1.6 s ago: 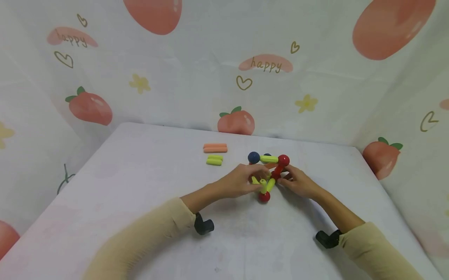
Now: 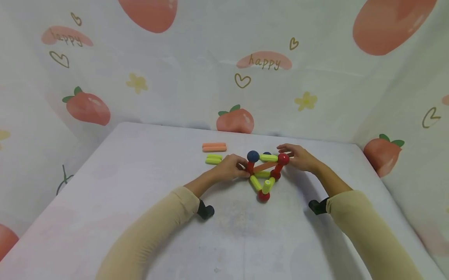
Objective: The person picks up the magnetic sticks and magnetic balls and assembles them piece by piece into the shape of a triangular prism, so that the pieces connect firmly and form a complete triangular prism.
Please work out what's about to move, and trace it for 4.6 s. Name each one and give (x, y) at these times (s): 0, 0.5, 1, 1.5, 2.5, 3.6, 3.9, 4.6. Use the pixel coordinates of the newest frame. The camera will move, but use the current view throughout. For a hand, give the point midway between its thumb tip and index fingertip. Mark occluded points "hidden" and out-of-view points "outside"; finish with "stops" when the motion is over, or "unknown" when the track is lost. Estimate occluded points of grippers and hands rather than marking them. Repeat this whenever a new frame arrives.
blue magnetic ball: (267, 154) (267, 154) (285, 145) (274, 171) (270, 178) stops
left hand: (249, 173) (248, 173) (249, 172) (249, 172) (248, 173) (213, 143) (200, 147) (203, 150)
right hand: (277, 156) (269, 159) (286, 146) (276, 172) (280, 179) (274, 175) stops

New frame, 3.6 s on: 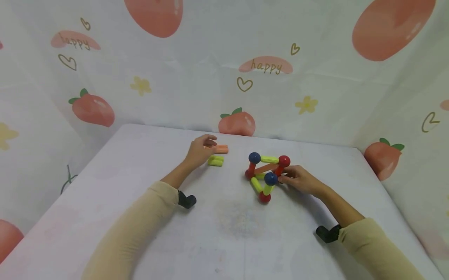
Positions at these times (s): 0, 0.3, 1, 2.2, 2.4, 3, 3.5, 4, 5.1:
long orange magnetic stick: (219, 151) (219, 151) (217, 150) (254, 180) (253, 180) (258, 179) stops
short yellow magnetic stick: (215, 163) (215, 163) (215, 163) (215, 163) (215, 163) (215, 163) (215, 163) (215, 163) (249, 174)
left hand: (215, 145) (202, 148) (205, 151) (245, 172) (246, 172) (252, 159) (250, 162) (212, 159) (241, 163)

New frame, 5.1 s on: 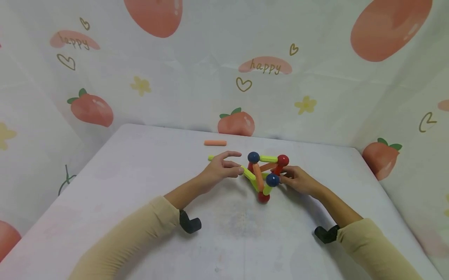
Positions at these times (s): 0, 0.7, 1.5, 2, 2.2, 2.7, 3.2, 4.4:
short yellow magnetic stick: (267, 190) (267, 190) (265, 189) (263, 190) (258, 190) (251, 176) (248, 167) (248, 167)
blue magnetic ball: (272, 180) (272, 180) (269, 180) (266, 180) (260, 179) (253, 166) (250, 157) (250, 158)
long orange magnetic stick: (258, 177) (258, 177) (257, 179) (255, 177) (253, 177) (255, 169) (257, 162) (259, 160)
short yellow magnetic stick: (248, 173) (262, 171) (261, 167) (260, 167) (257, 166) (259, 157) (260, 151) (261, 151)
left hand: (240, 163) (250, 158) (252, 161) (253, 181) (253, 179) (247, 171) (243, 164) (208, 143)

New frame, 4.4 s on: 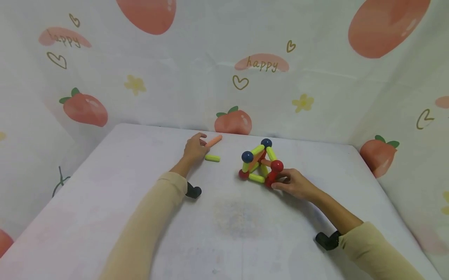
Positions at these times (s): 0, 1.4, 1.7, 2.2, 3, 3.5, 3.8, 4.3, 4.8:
long orange magnetic stick: (213, 142) (240, 177) (251, 177) (256, 175) (258, 173) stops
short yellow magnetic stick: (213, 158) (213, 158) (213, 158) (213, 158) (213, 158) (213, 158) (213, 158) (216, 151) (258, 163)
left hand: (205, 142) (227, 167) (236, 168) (243, 167) (249, 160) (245, 161) (221, 154) (214, 148) (258, 161)

